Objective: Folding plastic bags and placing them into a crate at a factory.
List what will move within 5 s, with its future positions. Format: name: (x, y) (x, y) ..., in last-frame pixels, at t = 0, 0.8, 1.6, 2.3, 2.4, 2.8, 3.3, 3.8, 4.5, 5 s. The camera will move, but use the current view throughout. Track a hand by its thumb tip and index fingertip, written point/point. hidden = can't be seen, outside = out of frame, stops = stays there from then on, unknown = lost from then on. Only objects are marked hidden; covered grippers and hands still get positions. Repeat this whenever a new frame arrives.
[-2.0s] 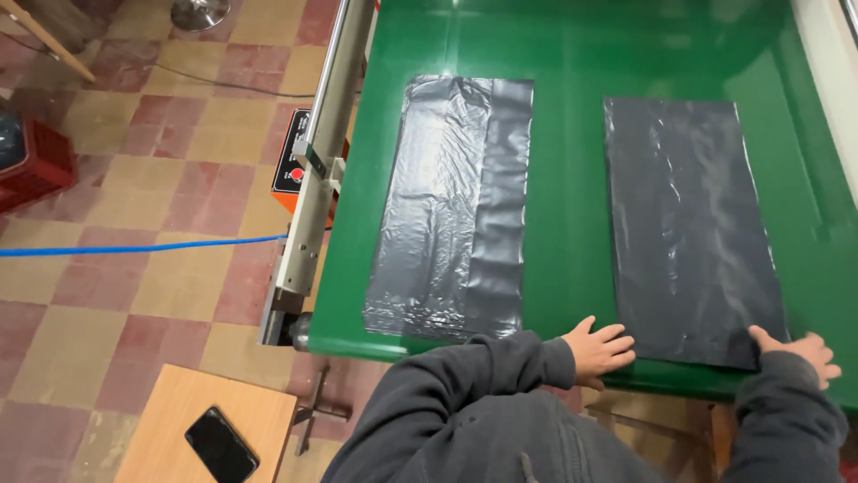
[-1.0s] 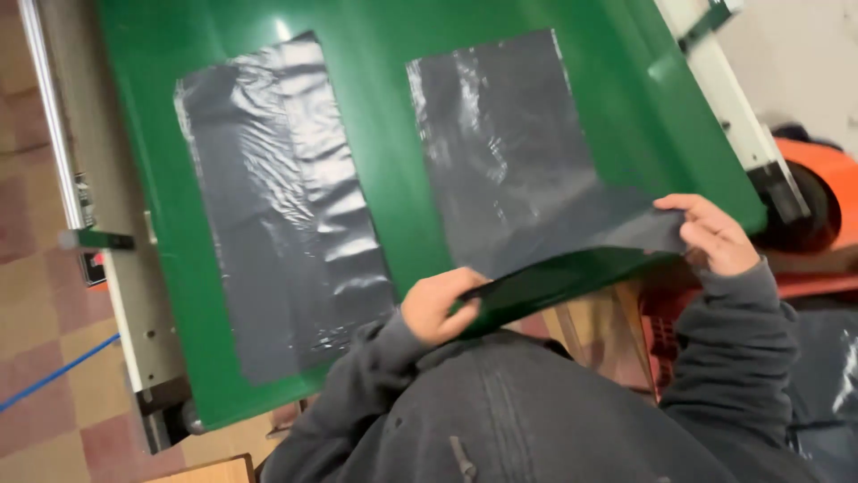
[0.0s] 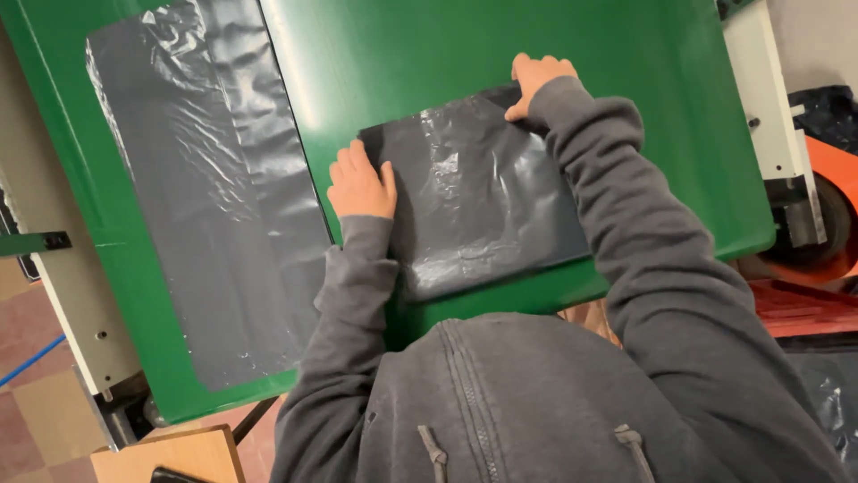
dark gray plastic bag: (469, 195) (504, 223) (567, 219) (559, 227) (560, 225) (496, 248) stops
dark gray plastic bag: (214, 188) (214, 188) (214, 188) (214, 188) (214, 188) (294, 277) (267, 266) (249, 252) (277, 211) (256, 203)
left hand: (387, 166)/(364, 148) (418, 228)/(401, 214) (532, 193)/(531, 231) (509, 228)/(498, 221) (502, 250)/(492, 225) (373, 356)/(330, 301) (357, 356)/(325, 309) (248, 371)/(245, 355) (180, 164)/(174, 163) (189, 186)/(219, 184)
right hand: (512, 115)/(520, 78) (594, 236)/(574, 234) (584, 267)/(583, 258) (508, 250)/(506, 210) (513, 249)/(511, 208) (432, 345)/(415, 278) (374, 344)/(358, 306) (356, 322)/(361, 313) (309, 125)/(314, 126) (292, 143)/(291, 125)

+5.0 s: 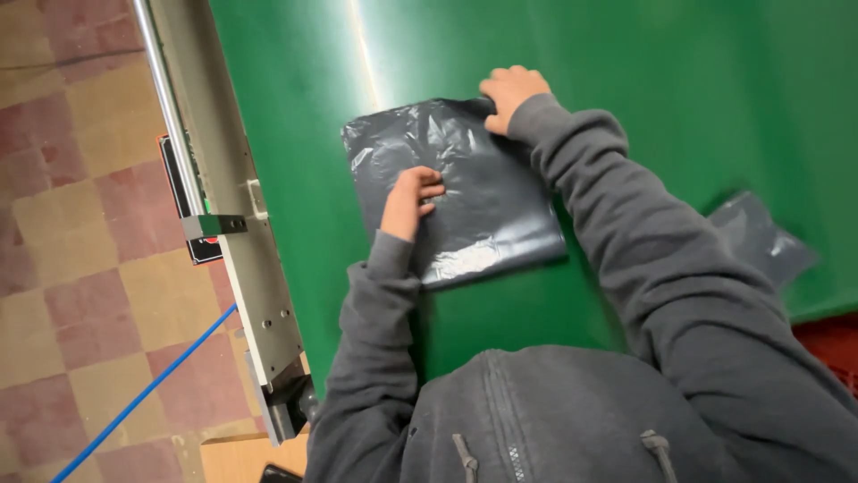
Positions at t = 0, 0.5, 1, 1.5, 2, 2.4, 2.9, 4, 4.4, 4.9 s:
dark gray plastic bag: (459, 192) (456, 204) (484, 232) (502, 228) (654, 270) (710, 232) (725, 255) outside outside outside
left hand: (404, 177)/(426, 172) (378, 215)/(366, 193) (454, 312)/(445, 304) (489, 227)/(460, 213) (649, 277)/(636, 267) (705, 218)/(682, 204) (715, 234)/(723, 215) outside outside outside
right hand: (494, 121)/(493, 99) (534, 219)/(522, 216) (461, 304)/(441, 282) (523, 249)/(523, 239) (675, 281)/(691, 271) (755, 251)/(766, 250) (763, 264)/(822, 220) outside outside outside

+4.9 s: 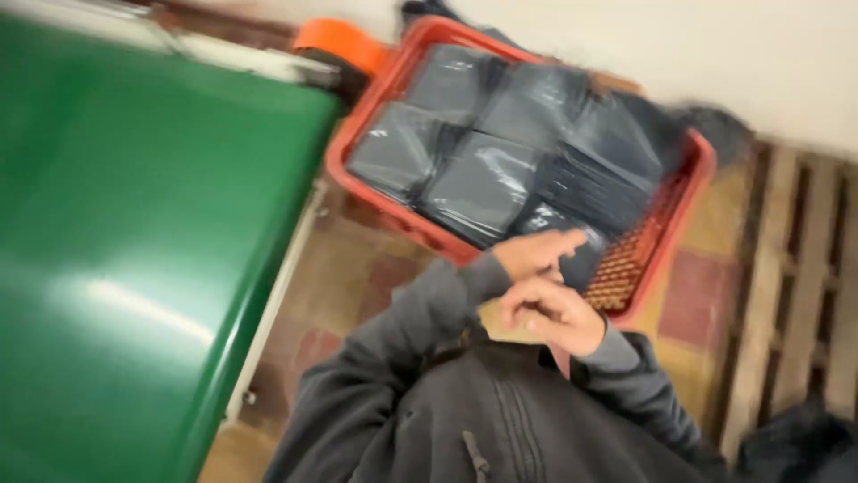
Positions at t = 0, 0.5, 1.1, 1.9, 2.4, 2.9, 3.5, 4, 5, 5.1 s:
dark gray plastic bag: hidden hidden hidden hidden hidden outside (39, 322) (64, 293) (139, 304) (141, 304)
left hand: (554, 286)/(578, 240) (235, 427)/(211, 407) outside (163, 455)/(137, 438) (252, 385)/(221, 349) (248, 366)/(230, 337) (71, 357)/(82, 360) (68, 335)/(51, 342) (161, 347)/(130, 360) (218, 353)/(168, 349)
right hand: (524, 322)/(501, 307) (316, 276)/(310, 269) (322, 219)/(338, 213) (300, 225)/(312, 219) (307, 244)/(328, 236) (355, 287)/(348, 246) (143, 228)/(131, 204) (157, 219)/(138, 199) (250, 243)/(239, 252) (242, 255)/(234, 255)

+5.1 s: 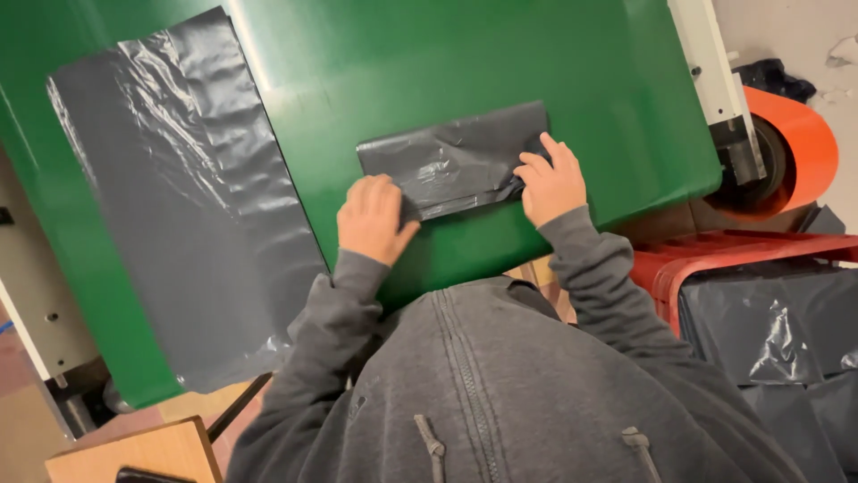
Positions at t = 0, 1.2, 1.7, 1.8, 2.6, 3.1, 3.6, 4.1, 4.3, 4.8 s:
dark gray plastic bag: (453, 161) (469, 200) (452, 195) stops
dark gray plastic bag: (190, 204) (190, 204) (174, 318) (185, 312) (162, 246) (171, 191) (140, 198) (148, 222) (143, 221) (193, 240)
left hand: (415, 223)/(394, 187) (410, 206)/(401, 194) (252, 411)/(201, 365) (234, 409)/(200, 376) (76, 312)/(71, 312) (35, 162)/(32, 163) (59, 177)/(110, 167) (61, 253)/(18, 222) (109, 283)/(74, 256) (157, 278)/(166, 288)
right hand: (522, 178)/(515, 170) (407, 240)/(407, 191) (353, 351)/(319, 298) (338, 369)/(282, 349) (288, 262)/(294, 258) (196, 118)/(197, 106) (154, 134)/(143, 123) (217, 223)/(202, 226) (224, 233)/(206, 224) (196, 303)/(165, 296)

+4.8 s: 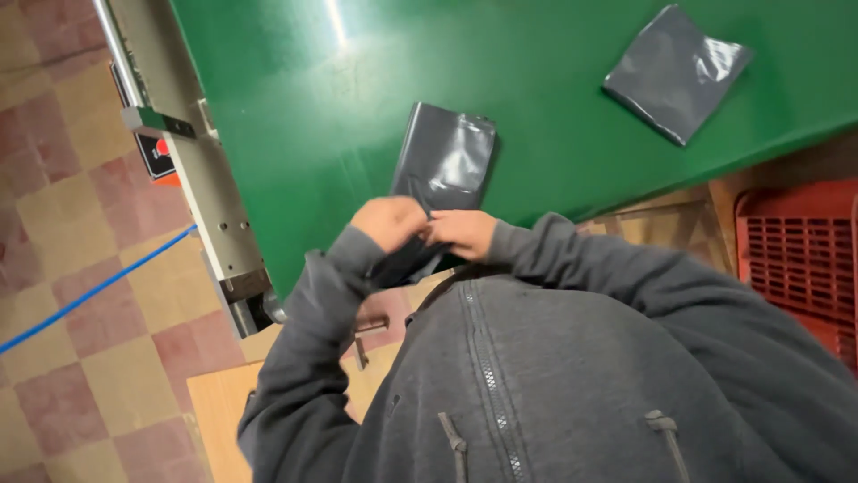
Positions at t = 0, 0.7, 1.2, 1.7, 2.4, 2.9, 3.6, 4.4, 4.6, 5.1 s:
dark gray plastic bag: (440, 174) (495, 155) (616, 55) (597, 62) outside outside outside hidden hidden hidden
left hand: (417, 213)/(416, 226) (483, 148)/(469, 152) (591, 29)/(580, 16) (590, 41)/(559, 25) outside outside outside (577, 377)/(552, 376) (520, 390)/(506, 388) (492, 431)/(489, 425)
right hand: (446, 240)/(421, 233) (518, 169)/(534, 146) (662, 66)/(673, 45) (636, 76)/(663, 52) outside outside outside (733, 367)/(727, 354) (694, 347)/(697, 338) (706, 291)/(696, 290)

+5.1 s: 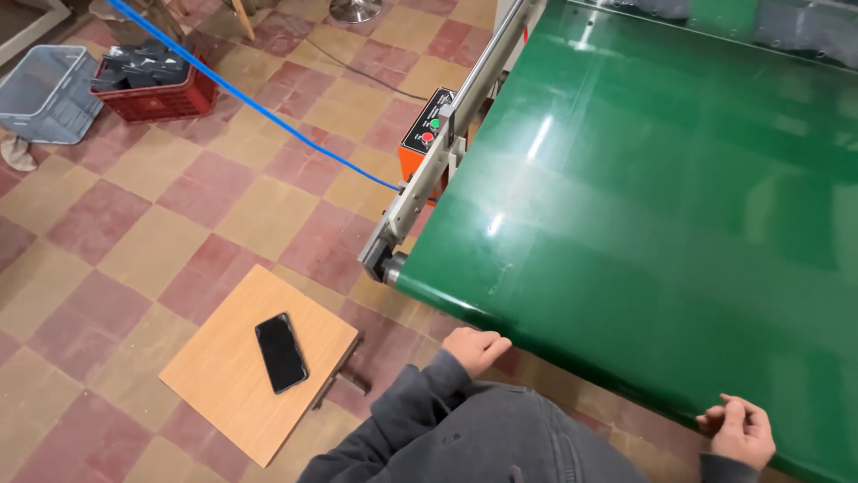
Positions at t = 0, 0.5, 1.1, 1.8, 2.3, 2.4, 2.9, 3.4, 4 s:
dark gray plastic bag: hidden hidden hidden (824, 263) (824, 263) (824, 263) (831, 268) outside (756, 265)
left hand: (504, 342)/(492, 351) (531, 338)/(511, 338) (591, 352)/(580, 339) (657, 387)/(670, 366) (744, 425)/(785, 381) (748, 425)/(792, 379) (770, 406)/(794, 367) (785, 367)/(805, 358) (692, 210)/(684, 207)
right hand: (739, 404)/(730, 399) (783, 442)/(805, 452) (746, 441)/(767, 455) (793, 444)/(802, 448) (845, 451)/(843, 452) (848, 447)/(845, 448) (856, 391)/outside outside (851, 244)/(855, 240)

